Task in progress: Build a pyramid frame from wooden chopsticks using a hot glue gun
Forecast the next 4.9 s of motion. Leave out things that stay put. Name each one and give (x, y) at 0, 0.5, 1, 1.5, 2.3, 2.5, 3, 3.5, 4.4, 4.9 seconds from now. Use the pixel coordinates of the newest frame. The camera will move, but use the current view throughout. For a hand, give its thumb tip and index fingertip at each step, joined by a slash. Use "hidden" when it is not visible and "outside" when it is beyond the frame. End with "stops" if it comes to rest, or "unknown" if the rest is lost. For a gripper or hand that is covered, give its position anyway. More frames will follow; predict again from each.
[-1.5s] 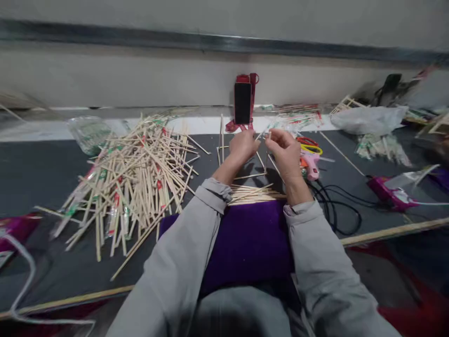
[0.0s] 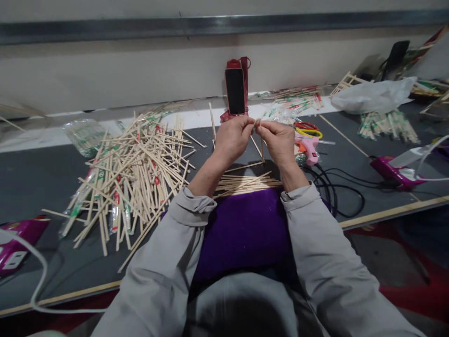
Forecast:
right hand: (254, 127)/(251, 127) (254, 125)/(251, 129) (255, 125)/(251, 130) (255, 124)/(252, 130) (257, 125)/(252, 132) (257, 125)/(252, 132) (256, 128)/(251, 126) (261, 123)/(256, 116) (259, 114)/(253, 118) (261, 116)/(254, 121)

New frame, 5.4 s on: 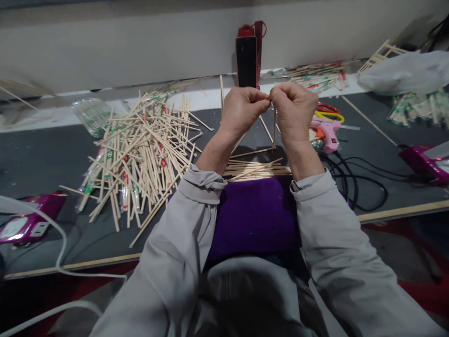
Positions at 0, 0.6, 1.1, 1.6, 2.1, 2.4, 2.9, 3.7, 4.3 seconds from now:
right hand: (276, 89)/(266, 99) (292, 83)/(275, 86) (409, 56)/(419, 34) unknown

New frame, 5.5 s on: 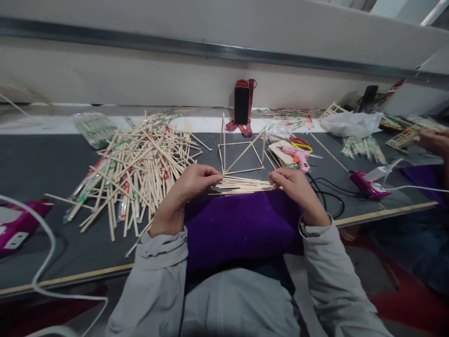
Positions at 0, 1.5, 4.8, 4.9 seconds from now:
left hand: (223, 179)/(221, 184) (232, 199)/(236, 199) (241, 186)/(242, 189) (242, 185)/(242, 189)
right hand: (272, 175)/(270, 184) (270, 180)/(267, 183) (278, 168)/(280, 167) (281, 165)/(282, 163)

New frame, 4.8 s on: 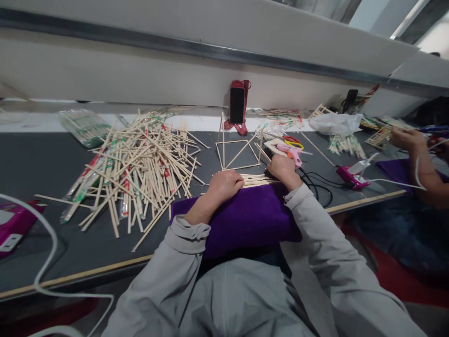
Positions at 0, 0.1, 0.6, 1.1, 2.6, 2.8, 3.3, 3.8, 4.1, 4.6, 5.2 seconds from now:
pair of wooden chopsticks: (266, 154) (267, 153) (280, 137) (279, 135) (355, 115) (339, 118) (242, 140) (213, 145) (211, 145) (211, 145) (213, 139)
left hand: (240, 181)/(240, 185) (240, 181)/(240, 185) (240, 182)/(240, 185) (246, 153)/(248, 154) (269, 141)/(271, 134) (275, 134)/(278, 129) (247, 132)/(246, 141) (218, 136)/(219, 141) (200, 135)/(203, 138) (208, 136)/(212, 139) (224, 137)/(224, 144)
right hand: (273, 164)/(274, 164) (275, 162)/(277, 160) (280, 147)/(275, 152) (278, 148)/(273, 149) (332, 131)/(329, 128) (315, 138)/(311, 138) (245, 153)/(245, 164) (233, 156)/(235, 171) (244, 153)/(237, 154) (241, 157)/(237, 157) (239, 160)/(237, 159)

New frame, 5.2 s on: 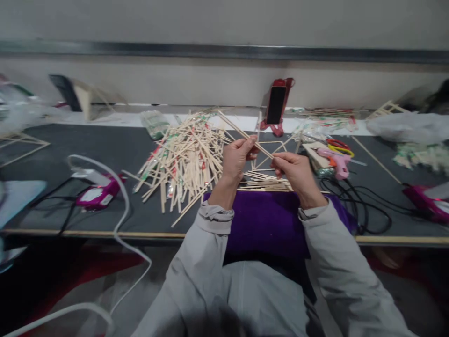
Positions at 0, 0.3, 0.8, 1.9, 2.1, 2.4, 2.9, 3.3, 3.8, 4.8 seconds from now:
pink hot glue gun: (338, 160) (338, 160) (338, 160) (342, 149) (345, 151) (354, 141) (364, 122) (427, 70) (303, 127) (286, 142)
pair of wooden chopsticks: (246, 136) (243, 134) (244, 133) (248, 133) (268, 140) (277, 147) (271, 144) (253, 135) (219, 130) (218, 131)
left hand: (258, 135)/(257, 141) (268, 142)/(264, 145) (269, 144)/(267, 148) (273, 149)/(272, 151) (289, 162)/(286, 164) (299, 170)/(294, 173) (293, 167)/(289, 168) (280, 150)/(275, 152) (238, 129)/(239, 133) (234, 129)/(237, 130)
right hand: (271, 159)/(268, 158) (279, 161)/(274, 159) (348, 167)/(347, 170) (338, 162)/(343, 168) (338, 160)/(346, 167) (346, 153)/(352, 150) (355, 144)/(367, 132) (377, 114)/(375, 109) (297, 148)/(291, 135) (283, 154)/(287, 158)

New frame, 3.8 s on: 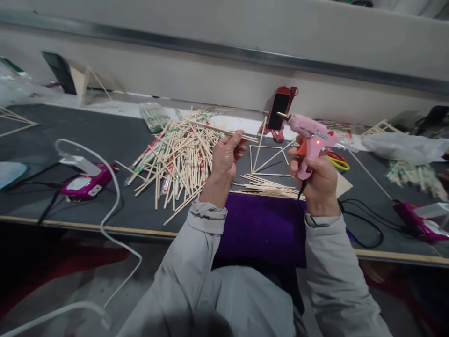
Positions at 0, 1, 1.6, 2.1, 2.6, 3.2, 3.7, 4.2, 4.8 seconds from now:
pink hot glue gun: (312, 136) (289, 150) (288, 151) (288, 152) (287, 153) (288, 153) stops
right hand: (302, 157)/(297, 143) (287, 161)/(290, 165) (285, 164)/(291, 176) (286, 165)/(290, 182) (285, 166)/(289, 183) (286, 166)/(291, 182) (287, 165)/(292, 177) (286, 166)/(288, 178) (287, 166)/(292, 172)

